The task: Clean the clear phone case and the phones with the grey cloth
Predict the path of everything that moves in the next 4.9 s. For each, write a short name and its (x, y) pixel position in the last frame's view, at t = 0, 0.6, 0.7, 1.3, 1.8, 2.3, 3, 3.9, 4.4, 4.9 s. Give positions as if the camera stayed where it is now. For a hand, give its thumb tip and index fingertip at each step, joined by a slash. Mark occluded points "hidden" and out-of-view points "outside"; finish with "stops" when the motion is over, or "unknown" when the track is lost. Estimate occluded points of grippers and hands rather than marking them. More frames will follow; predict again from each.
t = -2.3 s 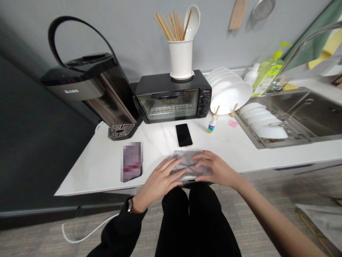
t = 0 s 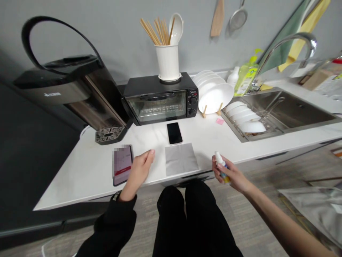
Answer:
small white spray bottle with blue label: (222, 167) (190, 154) (190, 155) (191, 154) (193, 179) (209, 131) (207, 123) stops
black-screen smartphone: (174, 133) (174, 133) (174, 133) (174, 133) (174, 133) (174, 133) (175, 131) (179, 132) (177, 125) (177, 126)
left hand: (154, 152)/(151, 163) (155, 153)/(154, 163) (155, 153)/(154, 164) (154, 153)/(154, 163) (185, 174)/(179, 180) (179, 157)/(180, 157) (182, 131)/(169, 130) (178, 141)/(178, 125) (179, 134)/(172, 117) (180, 134)/(172, 116)
right hand: (215, 164)/(211, 163) (187, 157)/(179, 149) (186, 157)/(179, 152) (187, 156)/(181, 151) (194, 181)/(181, 170) (205, 139)/(211, 122) (201, 137)/(197, 133) (182, 120)/(183, 128) (183, 117)/(179, 123) (184, 121)/(183, 122)

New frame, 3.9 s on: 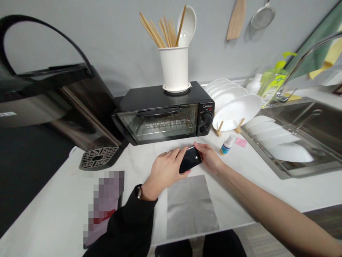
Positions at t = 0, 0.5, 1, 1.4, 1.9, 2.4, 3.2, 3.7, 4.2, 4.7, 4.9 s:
grey cleaning cloth: (190, 206) (190, 206) (190, 206) (190, 206) (190, 206) (190, 206) (190, 206) (190, 206) (209, 174) (193, 188) (183, 191)
black-screen smartphone: (189, 160) (186, 151) (186, 152) (188, 154) (166, 149) (180, 151) (174, 159) stops
clear phone case: (193, 148) (192, 142) (193, 143) (197, 145) (187, 151) (198, 157) (180, 166) (161, 196) (190, 187) (185, 193) (191, 190)
left hand: (187, 171)/(187, 149) (188, 161)/(179, 138) (189, 162)/(179, 138) (193, 164)/(183, 139) (178, 151)/(165, 135) (183, 160)/(177, 138) (178, 189)/(160, 154) (160, 211)/(151, 190) (186, 204)/(174, 174) (186, 206)/(176, 173) (184, 205)/(177, 173)
right hand: (193, 143)/(193, 152) (195, 140)/(189, 146) (196, 144)/(194, 145) (196, 142)/(190, 141) (204, 137)/(196, 139) (209, 135)/(204, 142) (198, 153)/(194, 156) (197, 188)/(198, 182) (215, 185)/(213, 183) (205, 218)/(192, 202) (187, 232)/(171, 210)

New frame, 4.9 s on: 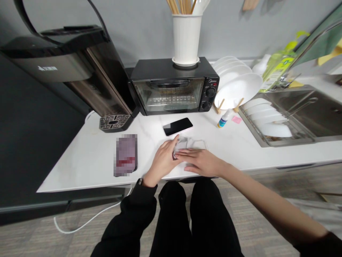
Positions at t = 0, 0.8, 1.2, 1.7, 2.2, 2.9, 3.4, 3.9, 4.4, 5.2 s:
grey cleaning cloth: (185, 146) (189, 141) (182, 145) (190, 146) (199, 147) (194, 147) (202, 145) (196, 141) (183, 145) (204, 144)
right hand: (186, 170)/(176, 157) (193, 163)/(186, 150) (184, 170)/(176, 154) (192, 172)/(183, 159) (203, 169)/(194, 156) (197, 174)/(188, 159) (204, 165)/(195, 154) (197, 160)/(190, 150) (185, 166)/(175, 152) (203, 162)/(193, 152)

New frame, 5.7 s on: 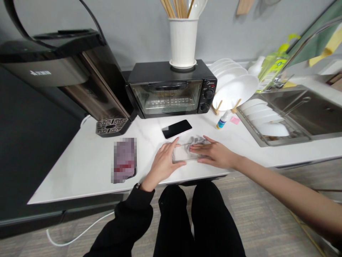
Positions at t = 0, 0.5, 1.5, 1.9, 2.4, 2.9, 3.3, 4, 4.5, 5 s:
grey cleaning cloth: (196, 146) (185, 146) (193, 152) (202, 145) (186, 146) (184, 148) (204, 150) (184, 150) (203, 151) (205, 144)
right hand: (198, 162)/(188, 152) (186, 165)/(177, 157) (197, 176)/(186, 164) (204, 162)/(194, 153) (190, 164)/(180, 155) (188, 170)/(177, 160) (203, 171)/(192, 160) (187, 177)/(179, 162) (205, 175)/(195, 161) (206, 163)/(196, 152)

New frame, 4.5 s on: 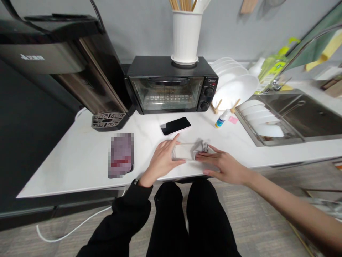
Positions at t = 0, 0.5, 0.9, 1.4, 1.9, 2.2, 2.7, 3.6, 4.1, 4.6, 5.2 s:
grey cleaning cloth: (201, 148) (203, 142) (182, 145) (188, 149) (202, 148) (182, 145) (184, 147) (191, 144) (188, 143) (182, 145) (182, 145)
right hand: (203, 173)/(193, 158) (204, 160)/(194, 149) (184, 163)/(175, 155) (189, 171)/(179, 162) (202, 168)/(193, 159) (184, 162)/(174, 153) (183, 171)/(174, 157) (193, 164)/(184, 149) (189, 161)/(180, 149) (183, 161)/(174, 151) (184, 164)/(174, 150)

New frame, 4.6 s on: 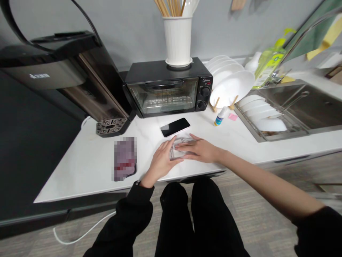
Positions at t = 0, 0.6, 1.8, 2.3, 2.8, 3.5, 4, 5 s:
grey cleaning cloth: (181, 146) (181, 146) (181, 148) (180, 148) (187, 150) (181, 148) (181, 147) (193, 150)
right hand: (183, 161)/(174, 152) (184, 164)/(173, 151) (185, 164)/(175, 153) (185, 166)/(175, 155) (194, 173)/(183, 151) (184, 168)/(175, 145) (185, 170)/(174, 147) (195, 175)/(185, 150)

